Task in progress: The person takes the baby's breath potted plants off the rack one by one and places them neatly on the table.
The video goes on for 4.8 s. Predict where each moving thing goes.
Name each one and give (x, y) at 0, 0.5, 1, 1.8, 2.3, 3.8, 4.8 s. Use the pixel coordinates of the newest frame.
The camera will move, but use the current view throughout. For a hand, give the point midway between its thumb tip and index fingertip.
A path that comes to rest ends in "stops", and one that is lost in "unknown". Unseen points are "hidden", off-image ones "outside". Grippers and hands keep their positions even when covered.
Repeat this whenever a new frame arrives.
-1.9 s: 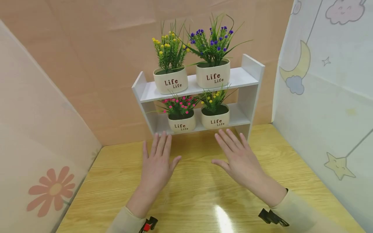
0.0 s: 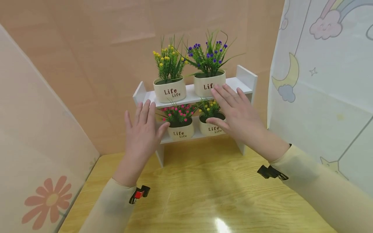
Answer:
right hand: (213, 106) (220, 92) (222, 79) (218, 73) (215, 71) (214, 73) (222, 71)

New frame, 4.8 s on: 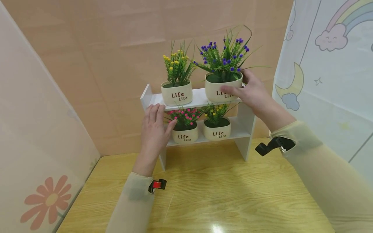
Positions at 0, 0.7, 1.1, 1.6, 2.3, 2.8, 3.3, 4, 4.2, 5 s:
purple-flowered plant in cream pot: (223, 77) (229, 88) (235, 97) (242, 111) (249, 129) (253, 137) (253, 146) (258, 157) (259, 159) (266, 164)
right hand: (230, 76) (235, 89) (244, 100) (251, 114) (258, 136) (264, 148) (262, 154) (266, 159) (268, 162) (274, 167)

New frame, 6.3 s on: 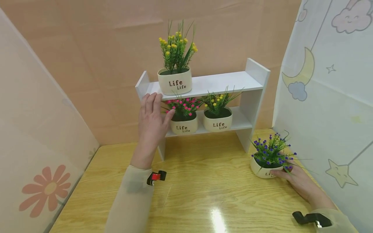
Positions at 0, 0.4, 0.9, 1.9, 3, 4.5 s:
purple-flowered plant in cream pot: (269, 159) (268, 159) (268, 159) (267, 155) (262, 162) (262, 162)
right hand: (279, 163) (283, 165) (279, 161) (279, 159) (288, 153) (277, 126)

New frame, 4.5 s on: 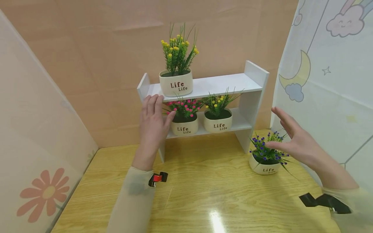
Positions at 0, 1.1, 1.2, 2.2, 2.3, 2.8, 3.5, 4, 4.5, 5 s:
right hand: (276, 126) (240, 101) (238, 99) (211, 81) (209, 80) (202, 75) (192, 74) (188, 74) (187, 73) (183, 76)

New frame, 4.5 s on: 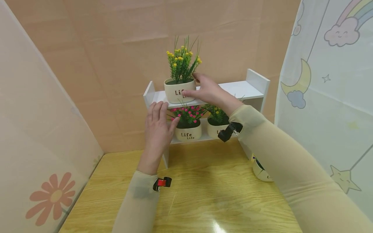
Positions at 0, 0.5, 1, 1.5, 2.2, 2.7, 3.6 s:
right hand: (190, 81) (187, 83) (183, 84) (182, 84) (182, 83) (184, 80) (192, 81)

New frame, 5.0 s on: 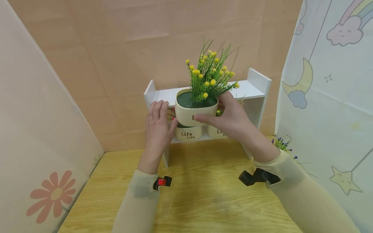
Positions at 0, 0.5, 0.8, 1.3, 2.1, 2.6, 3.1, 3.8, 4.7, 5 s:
tall yellow-flowered plant in cream pot: (199, 96) (205, 108) (209, 113) (213, 123) (220, 140) (223, 149) (225, 154) (228, 160) (230, 164) (232, 164)
right hand: (202, 101) (209, 112) (212, 118) (217, 127) (223, 144) (227, 152) (230, 159) (233, 163) (237, 169) (240, 169)

